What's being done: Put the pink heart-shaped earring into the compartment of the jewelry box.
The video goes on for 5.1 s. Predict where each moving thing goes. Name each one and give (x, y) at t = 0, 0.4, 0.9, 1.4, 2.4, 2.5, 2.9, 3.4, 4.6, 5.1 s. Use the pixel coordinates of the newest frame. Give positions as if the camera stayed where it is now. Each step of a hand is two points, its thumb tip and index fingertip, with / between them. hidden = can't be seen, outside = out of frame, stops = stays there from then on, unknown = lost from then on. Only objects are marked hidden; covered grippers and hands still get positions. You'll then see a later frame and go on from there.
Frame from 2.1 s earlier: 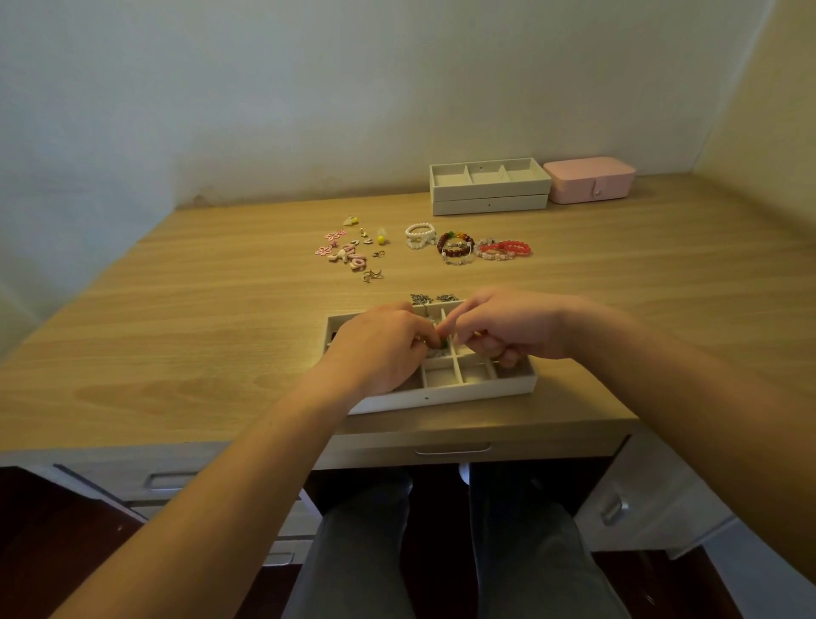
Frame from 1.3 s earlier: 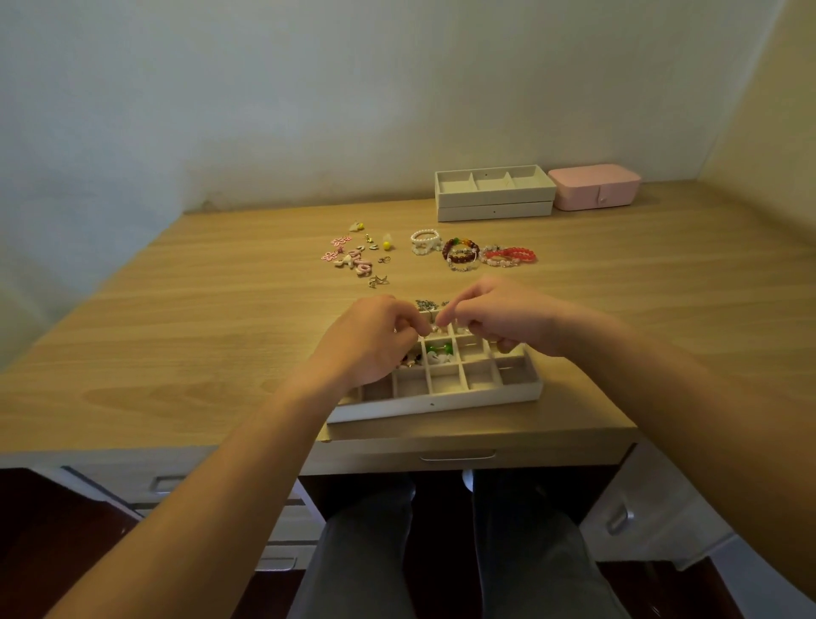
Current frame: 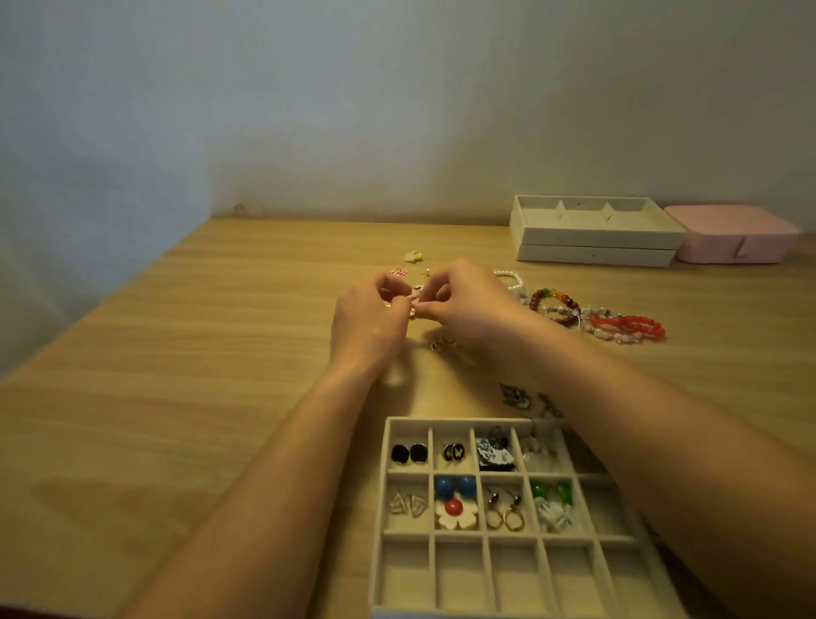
pink hoop earring with cream heart: (413, 310) (477, 286) (498, 301) (489, 315) (490, 319) (496, 324) (479, 323) (511, 325) (636, 496) (632, 526)
left hand: (401, 299)/(412, 291) (470, 300)/(472, 278) (491, 313)/(478, 282) (484, 311)/(486, 293) (500, 326)/(491, 315) (493, 315)/(485, 303) (482, 306)/(479, 288) (509, 296)/(500, 289) (629, 494)/(613, 451) (615, 492)/(620, 436)
right hand: (414, 309)/(418, 306) (476, 294)/(472, 292) (500, 290)/(473, 299) (484, 301)/(466, 321) (490, 319)/(484, 329) (496, 314)/(487, 313) (483, 304)/(480, 294) (515, 297)/(497, 302) (621, 482)/(618, 474) (610, 499)/(602, 470)

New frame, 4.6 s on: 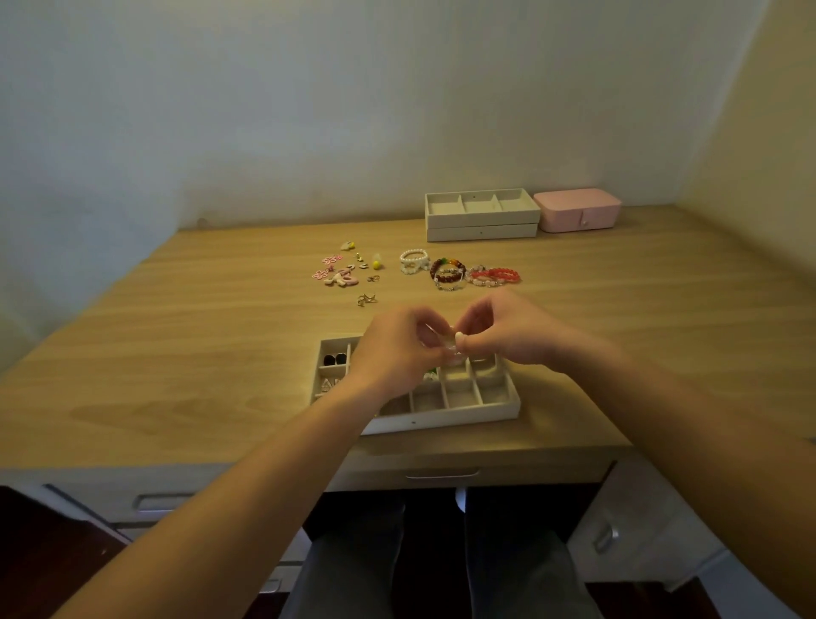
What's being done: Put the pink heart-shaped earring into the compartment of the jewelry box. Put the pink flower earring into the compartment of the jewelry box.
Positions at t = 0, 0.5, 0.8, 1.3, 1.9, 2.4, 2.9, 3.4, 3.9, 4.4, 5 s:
pink hoop earring with cream heart: (455, 347) (456, 366) stops
pink hoop earring with cream heart: (348, 281) (348, 281) (348, 281) (348, 281) (348, 281) (348, 281) (348, 281) (348, 281) (348, 281) (335, 278) (351, 244)
left hand: (458, 353)/(450, 331) (448, 351)/(450, 319) (442, 355)/(452, 366) (439, 367)/(468, 367) (432, 363)/(464, 368) (425, 351)/(454, 355) (430, 354)/(457, 360) (437, 412)/(420, 340) (332, 294)/(332, 291) (315, 267)/(322, 261) (359, 248)/(351, 243)
right hand: (455, 347)/(452, 342) (455, 362)/(449, 347) (448, 359)/(440, 352) (453, 358)/(446, 354) (453, 363)/(448, 356) (457, 353)/(455, 355) (451, 356)/(461, 353) (427, 327)/(434, 332) (379, 278)/(359, 272) (347, 278)/(340, 280) (354, 247)/(351, 242)

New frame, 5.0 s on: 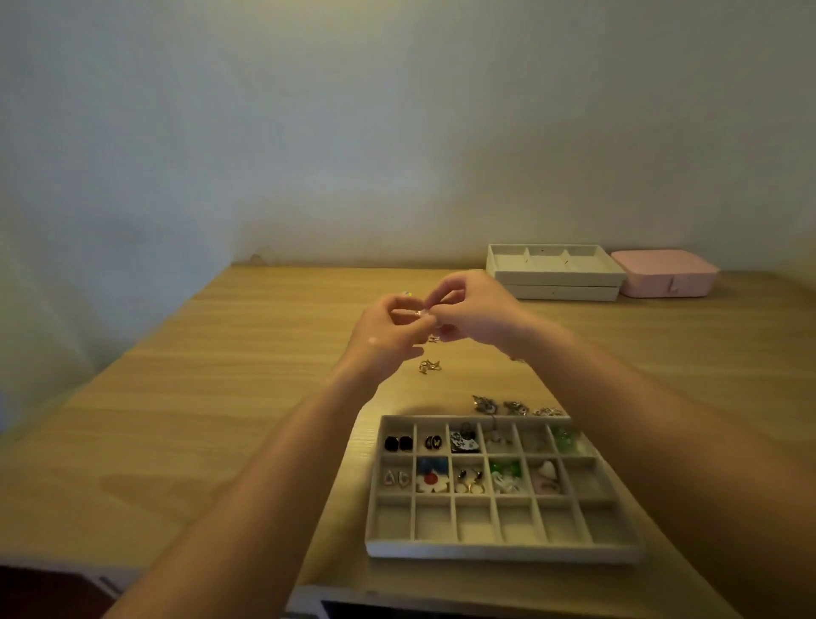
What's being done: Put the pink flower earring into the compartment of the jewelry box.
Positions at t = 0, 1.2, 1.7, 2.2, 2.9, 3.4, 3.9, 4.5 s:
pink hoop earring with cream heart: (426, 313) (510, 364) (518, 365) (539, 427) (534, 463) (528, 464) stops
left hand: (435, 318)/(423, 310) (498, 348)/(508, 357) (517, 365)/(516, 358) (540, 420)/(532, 411) (544, 457)/(546, 452) (543, 454)/(537, 450) (541, 454)/(535, 446) (533, 443)/(532, 445)
right hand: (427, 315)/(425, 309) (531, 378)/(520, 368) (532, 383)/(530, 369) (550, 440)/(561, 439) (542, 470)/(545, 471) (539, 470)/(538, 469) (564, 448)/(538, 457) (564, 452)/(540, 463)

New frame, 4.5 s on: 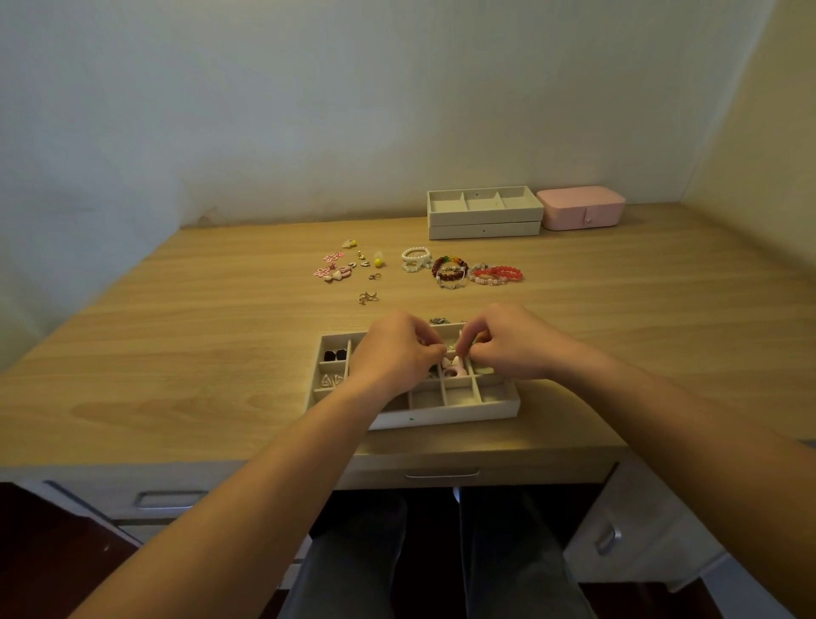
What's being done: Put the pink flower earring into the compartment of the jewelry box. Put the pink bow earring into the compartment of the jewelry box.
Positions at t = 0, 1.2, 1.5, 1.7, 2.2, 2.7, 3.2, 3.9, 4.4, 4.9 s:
white compartment jewelry tray: (412, 375) (412, 375) (392, 373) (362, 368) (338, 352) stops
pink hoop earring with cream heart: (450, 366) (387, 354) stops
pink hoop earring with cream heart: (343, 272) (343, 272) (343, 272) (343, 272) (343, 272) (343, 272) (337, 279) (346, 259) (344, 269) (372, 282)
left hand: (445, 342)/(445, 344) (435, 327)/(428, 333) (364, 337)/(344, 320) (332, 336)/(307, 321) (306, 290)/(301, 295) (309, 261)/(316, 264) (314, 257)/(320, 256) (338, 251)/(338, 241) (332, 258)/(334, 256) (360, 269)/(362, 267)
right hand: (470, 346)/(451, 357) (480, 324)/(472, 322) (473, 330)/(475, 307) (450, 328)/(442, 326) (383, 270)/(381, 271) (340, 270)/(329, 269) (336, 283)/(334, 281) (339, 255)/(340, 253) (345, 274)/(337, 264) (374, 284)/(369, 273)

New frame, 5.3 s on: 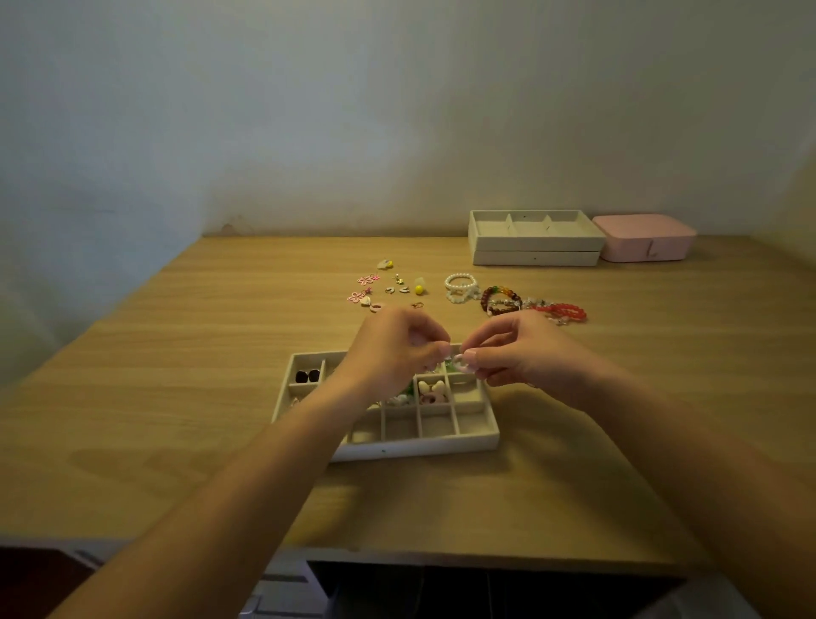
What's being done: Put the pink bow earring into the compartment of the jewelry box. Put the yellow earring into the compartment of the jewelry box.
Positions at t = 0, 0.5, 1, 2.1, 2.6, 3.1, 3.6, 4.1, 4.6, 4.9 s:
pink hoop earring with cream heart: (459, 359) (465, 382) (463, 390) stops
pink hoop earring with cream heart: (372, 305) (372, 305) (372, 305) (372, 305) (372, 305) (372, 305) (372, 305) (372, 305) (369, 303) (372, 274)
left hand: (448, 347)/(449, 345) (465, 370)/(467, 369) (461, 376)/(465, 375) (463, 366)/(458, 362) (440, 362)/(457, 365) (436, 360)/(457, 360) (343, 312)/(347, 300) (344, 267)/(348, 262) (341, 283)/(348, 276) (366, 263)/(376, 268)
right hand: (464, 363)/(464, 357) (465, 380)/(464, 380) (458, 384)/(457, 387) (486, 373)/(457, 377) (477, 379)/(453, 384) (482, 370)/(456, 374) (400, 298)/(388, 296) (355, 306)/(374, 293) (362, 299)/(364, 299) (373, 267)/(372, 273)

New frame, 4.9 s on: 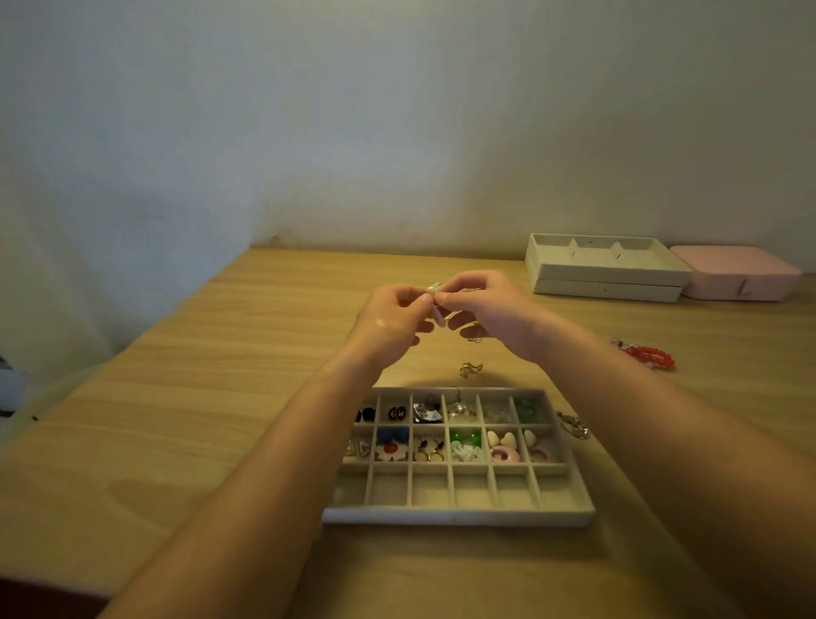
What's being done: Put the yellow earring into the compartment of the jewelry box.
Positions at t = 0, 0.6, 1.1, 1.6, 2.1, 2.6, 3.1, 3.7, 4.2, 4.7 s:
pink hoop earring with cream heart: (436, 305) (537, 308) (551, 356) (548, 408) (555, 432) (549, 442) stops
left hand: (430, 293)/(441, 299) (532, 311)/(526, 310) (548, 367)/(543, 354) (547, 412)/(535, 400) (556, 438)/(543, 433) (547, 438)/(534, 431) (555, 438)/(556, 441) (522, 437)/(552, 454) (510, 422)/(542, 439) (518, 436)/(552, 445)
right hand: (436, 296)/(434, 303) (534, 300)/(533, 310) (547, 349)/(544, 342) (546, 394)/(543, 389) (547, 418)/(548, 418) (545, 430)/(543, 425) (533, 430)/(533, 422) (538, 427)/(540, 426) (551, 420)/(532, 429) (560, 422)/(535, 432)

